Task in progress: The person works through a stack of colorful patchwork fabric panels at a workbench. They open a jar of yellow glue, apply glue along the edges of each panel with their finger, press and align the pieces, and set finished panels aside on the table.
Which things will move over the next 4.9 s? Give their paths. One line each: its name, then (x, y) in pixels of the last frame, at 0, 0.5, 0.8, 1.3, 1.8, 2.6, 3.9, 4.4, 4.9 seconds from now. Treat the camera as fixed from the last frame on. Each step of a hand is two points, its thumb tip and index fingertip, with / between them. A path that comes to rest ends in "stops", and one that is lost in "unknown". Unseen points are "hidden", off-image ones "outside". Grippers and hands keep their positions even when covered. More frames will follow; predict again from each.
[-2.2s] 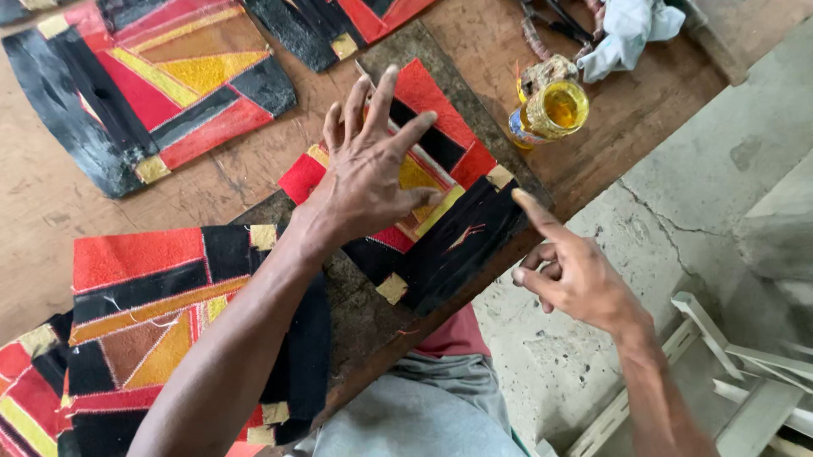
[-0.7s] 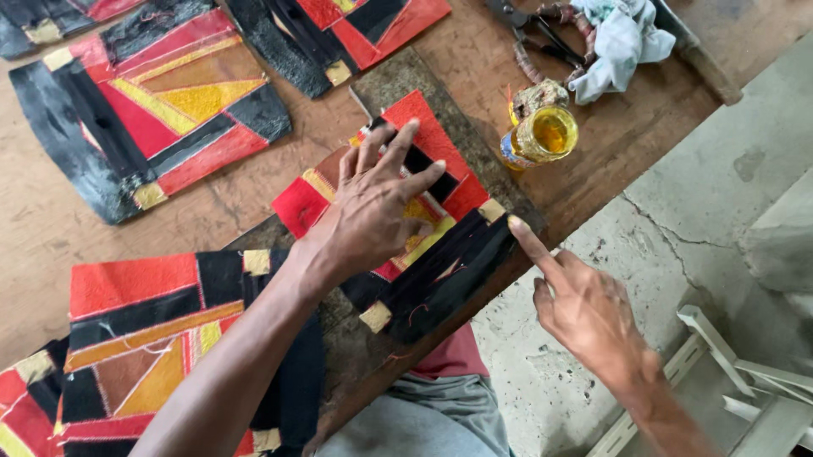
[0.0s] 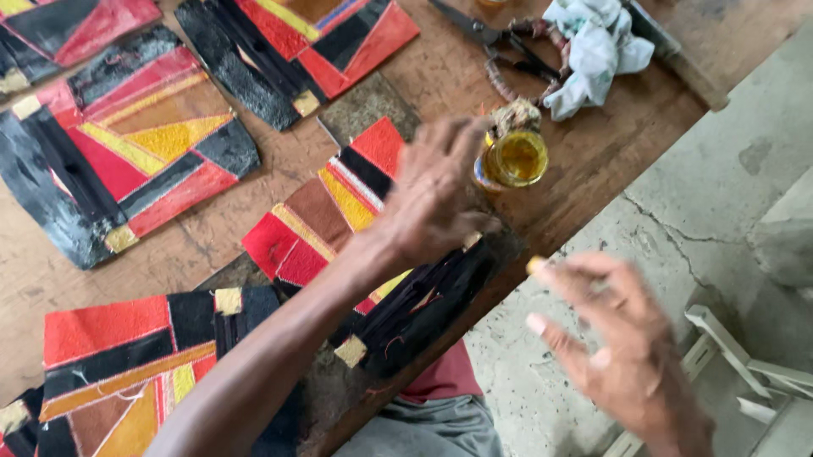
patchwork panel with zipper: (371, 248) (371, 248) (371, 248) (371, 248) (371, 247) (366, 277) (359, 294) stops
small open jar of yellow glue: (512, 160) (527, 207) (542, 209) (512, 162) stops
labeled glass glue bottle: hidden outside outside hidden hidden hidden outside (473, 102) (402, 77)
small pale yellow bottle cap: hidden hidden hidden hidden hidden hidden outside (566, 92) (636, 130)
left hand: (491, 220)/(486, 126) (503, 220)/(525, 186) (525, 235)/(540, 190) (495, 189)/(503, 134) (417, 249)/(419, 205) (417, 225)/(431, 191) outside (460, 155)/(509, 37) (432, 122)/(487, 96)
right hand: (540, 328)/(541, 272) (539, 269)/(539, 225) (547, 250)/(548, 228) (633, 302)/(643, 259) (474, 380)/(447, 289) (505, 372)/(495, 327) outside (637, 37)/outside (643, 148)/(697, 106)

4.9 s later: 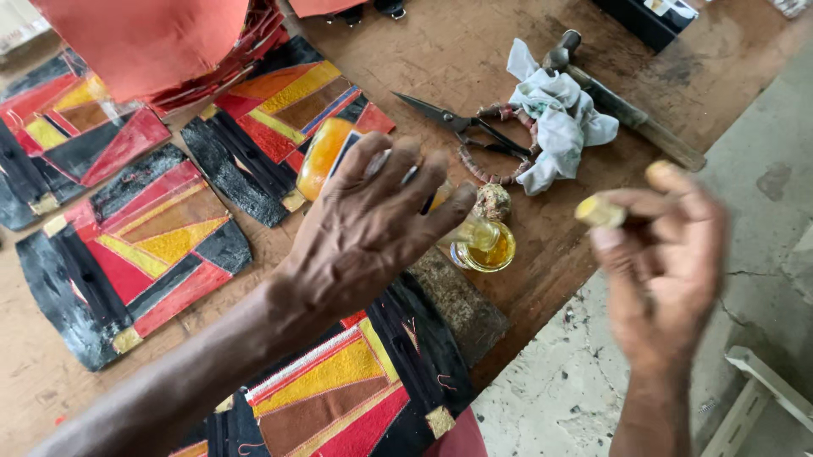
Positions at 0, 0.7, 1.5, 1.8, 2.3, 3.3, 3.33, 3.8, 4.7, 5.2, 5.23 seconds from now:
labeled glass glue bottle: (375, 180) (420, 159) (426, 148) (433, 149) stops
small pale yellow bottle cap: (600, 212) (555, 234) (537, 248) (540, 249) (535, 249) (532, 246) stops
left hand: (408, 214)/(454, 191) (446, 212)/(493, 190) (455, 222)/(502, 190) (457, 226)/(517, 193) (451, 222)/(506, 193) (446, 217)/(509, 179) (445, 216)/(509, 179) (439, 217)/(503, 187) (454, 226)/(514, 179) (451, 222)/(510, 173) (452, 222)/(511, 172)
right hand: (608, 231)/(654, 189) (558, 247)/(608, 201) (543, 260)/(590, 213) (545, 262)/(595, 214) (542, 263)/(592, 211) (540, 258)/(587, 209) (540, 258)/(588, 210) (539, 259)/(582, 212) (535, 260)/(578, 211) stops

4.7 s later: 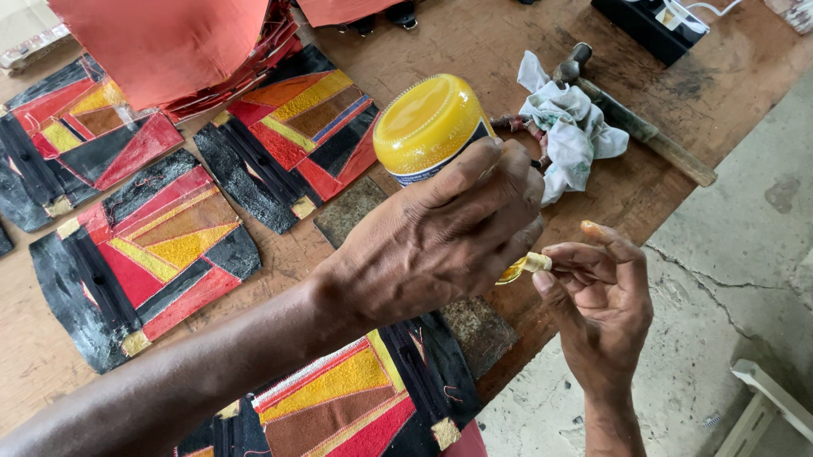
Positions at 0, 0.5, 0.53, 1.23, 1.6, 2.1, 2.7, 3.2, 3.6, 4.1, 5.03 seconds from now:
labeled glass glue bottle: (451, 159) (447, 160) (447, 160) (445, 158) (443, 157) (445, 153) (444, 154) (443, 154) (443, 153) (440, 156) (424, 162)
small pale yellow bottle cap: (537, 263) (536, 263) (536, 263) (535, 263) (535, 263) (538, 261) (537, 262) (537, 263) (538, 264) (538, 264) (550, 232)
left hand: (465, 238)/(526, 194) (462, 234)/(523, 188) (463, 234)/(523, 187) (462, 232)/(522, 185) (461, 228)/(520, 187) (459, 229)/(523, 186) (458, 226)/(524, 190) (464, 223)/(524, 190) (471, 226)/(527, 188) (465, 225)/(523, 195) (484, 214)/(531, 165)

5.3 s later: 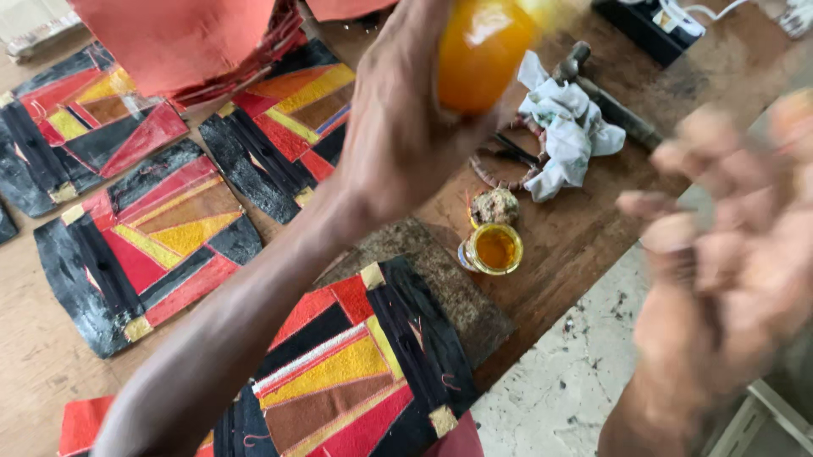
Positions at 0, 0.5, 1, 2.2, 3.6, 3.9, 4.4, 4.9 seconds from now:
patchwork panel with zipper: (349, 374) (349, 374) (349, 374) (382, 332) (387, 328) (386, 328) (389, 327) (389, 320)
small open jar of yellow glue: (490, 250) (490, 250) (496, 250) (504, 263) stops
labeled glass glue bottle: (480, 48) (470, 27) hidden (451, 84) hidden hidden hidden hidden
left hand: (485, 117)/(477, 17) (511, 48)/outside unknown
right hand: (639, 207)/(753, 132) (499, 272)/(574, 191) (477, 282)/(569, 186) (532, 319)/(527, 260) (551, 358)/(560, 319) (542, 416)/(534, 321) (489, 443)/(480, 347) outside/(414, 438)

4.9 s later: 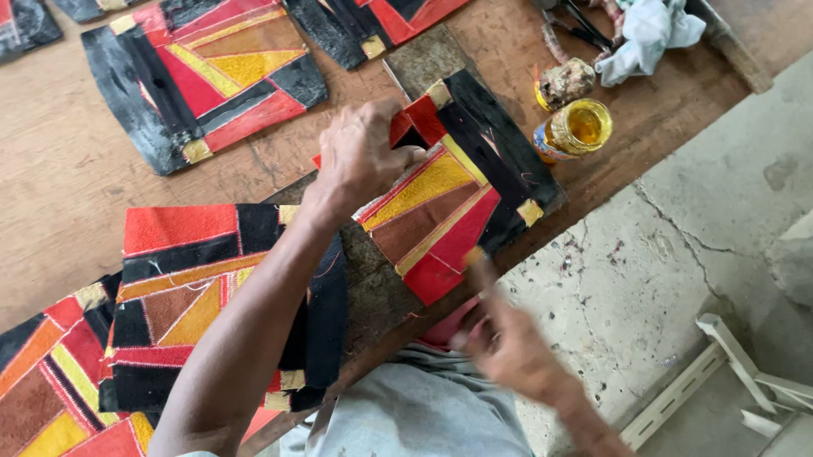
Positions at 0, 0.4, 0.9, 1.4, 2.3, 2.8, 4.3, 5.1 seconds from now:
patchwork panel with zipper: (442, 187) (442, 190) (440, 190) (440, 192) (442, 190) (443, 190) (438, 193) (421, 200)
left hand: (427, 156)/(406, 128) (427, 156)/(410, 118) (428, 156)/(404, 124) (430, 155)/(393, 129) (439, 151)/(414, 113) (428, 151)/(415, 105) (432, 157)/(416, 115) (399, 161)/(396, 122)
right hand: (458, 372)/(442, 312) (518, 285)/(539, 209) (525, 287)/(519, 204) (519, 304)/(513, 226) (486, 333)/(448, 275) (475, 333)/(448, 270) (533, 294)/(498, 234) (583, 287)/(593, 239)

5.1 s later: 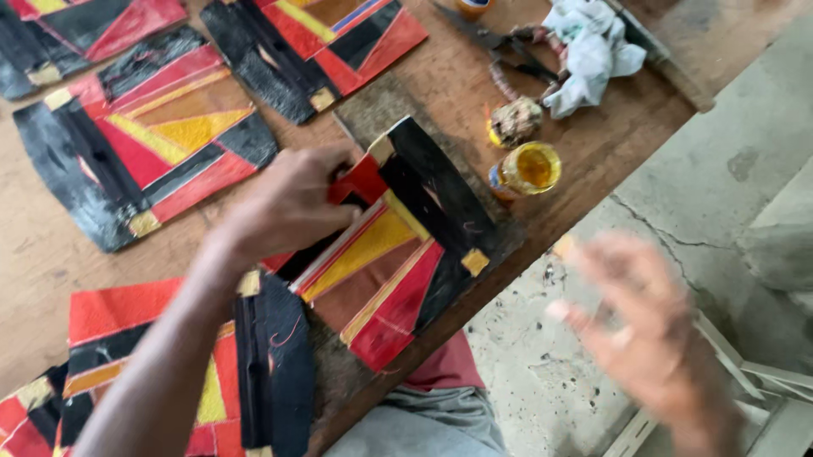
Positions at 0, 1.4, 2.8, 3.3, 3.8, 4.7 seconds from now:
patchwork panel with zipper: (381, 248) (404, 232) (408, 228) (405, 232) (405, 233) (412, 227)
left hand: (357, 209)/(351, 169) (379, 288)/(356, 220) (382, 285)/(353, 215) (383, 289)/(354, 218) (336, 234)/(310, 191) (377, 213)/(343, 140)
right hand: (551, 320)/(555, 272) (530, 318)/(528, 235) (477, 350)/(448, 307) (499, 322)/(489, 298) (555, 228)/(551, 180) (497, 331)/(478, 249)

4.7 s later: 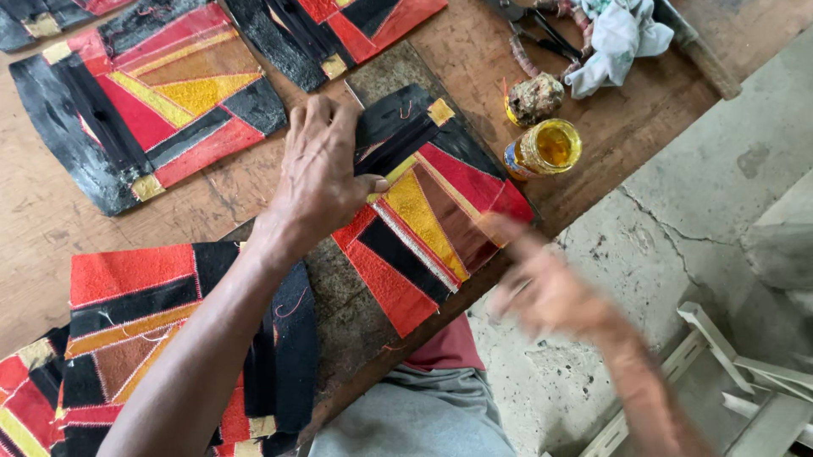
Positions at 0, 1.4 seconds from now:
right hand: (504, 314)/(488, 231) (479, 337)/(426, 293)

